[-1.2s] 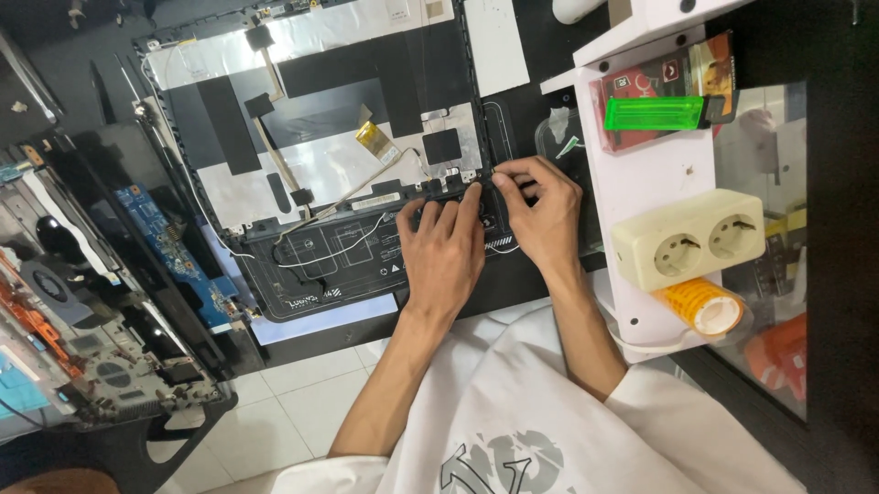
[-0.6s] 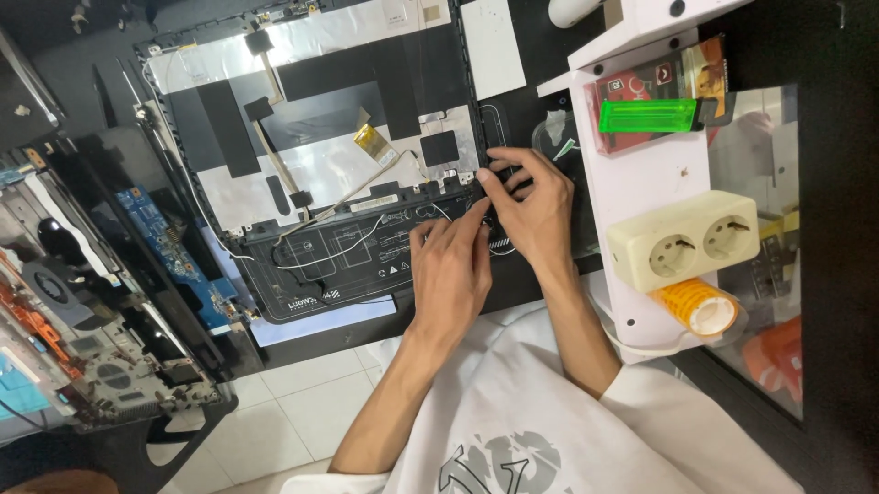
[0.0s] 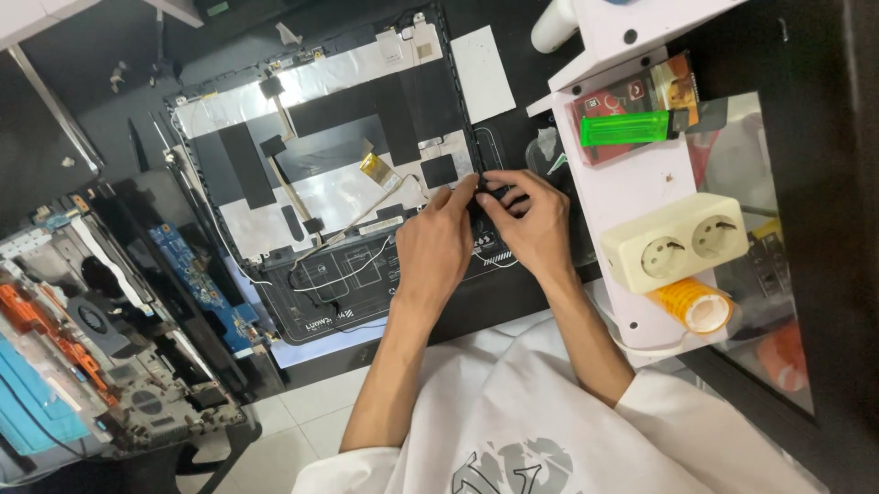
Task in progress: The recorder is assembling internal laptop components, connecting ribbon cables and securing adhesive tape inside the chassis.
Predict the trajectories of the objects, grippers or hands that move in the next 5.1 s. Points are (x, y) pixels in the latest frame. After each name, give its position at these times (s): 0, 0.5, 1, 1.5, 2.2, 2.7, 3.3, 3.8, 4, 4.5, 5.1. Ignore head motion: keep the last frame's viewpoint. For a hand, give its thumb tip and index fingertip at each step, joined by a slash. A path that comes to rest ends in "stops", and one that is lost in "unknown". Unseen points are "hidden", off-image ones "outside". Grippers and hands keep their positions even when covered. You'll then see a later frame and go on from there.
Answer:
thin black antenna cable: (479, 192) (485, 188) (476, 178) (482, 187) (466, 204) (480, 204) stops
left hand: (462, 210)/(470, 174) (458, 218)/(475, 174) (439, 228)/(465, 171) (443, 218)/(468, 171) (443, 214)/(471, 168) (440, 217)/(471, 170) (441, 215)/(472, 169) (433, 221)/(473, 171) stops
right hand: (483, 198)/(489, 174) (489, 194)/(489, 168) (481, 179)/(484, 159) (488, 194)/(486, 172) (470, 222)/(465, 201) (493, 209)/(488, 199) (494, 204)/(493, 195) (487, 209)/(485, 201) (486, 209)/(484, 200) (496, 208)/(496, 198) (484, 206)/(486, 195)

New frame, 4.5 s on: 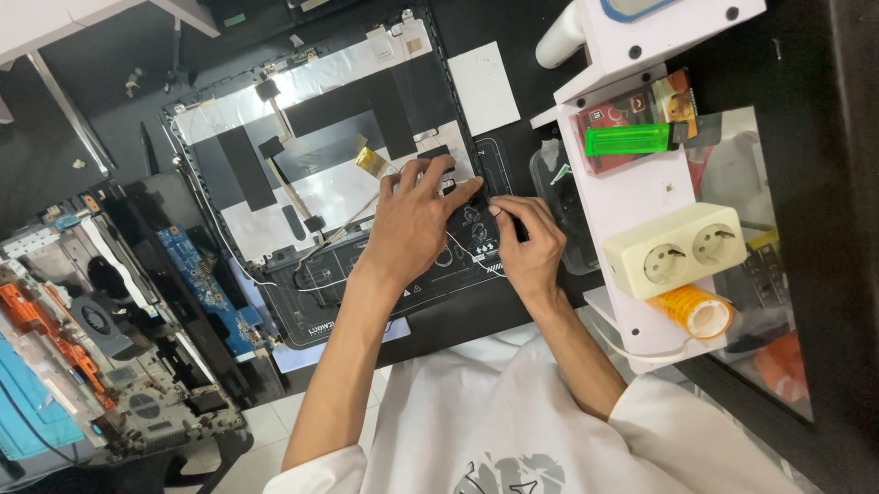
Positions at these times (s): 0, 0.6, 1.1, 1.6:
left hand: (433, 220)/(475, 181) (437, 218)/(476, 182) (482, 220)/(477, 183) (480, 207)/(474, 183)
right hand: (499, 210)/(499, 200) (487, 208)/(489, 197) (489, 200)/(487, 193) (501, 209)/(488, 185)

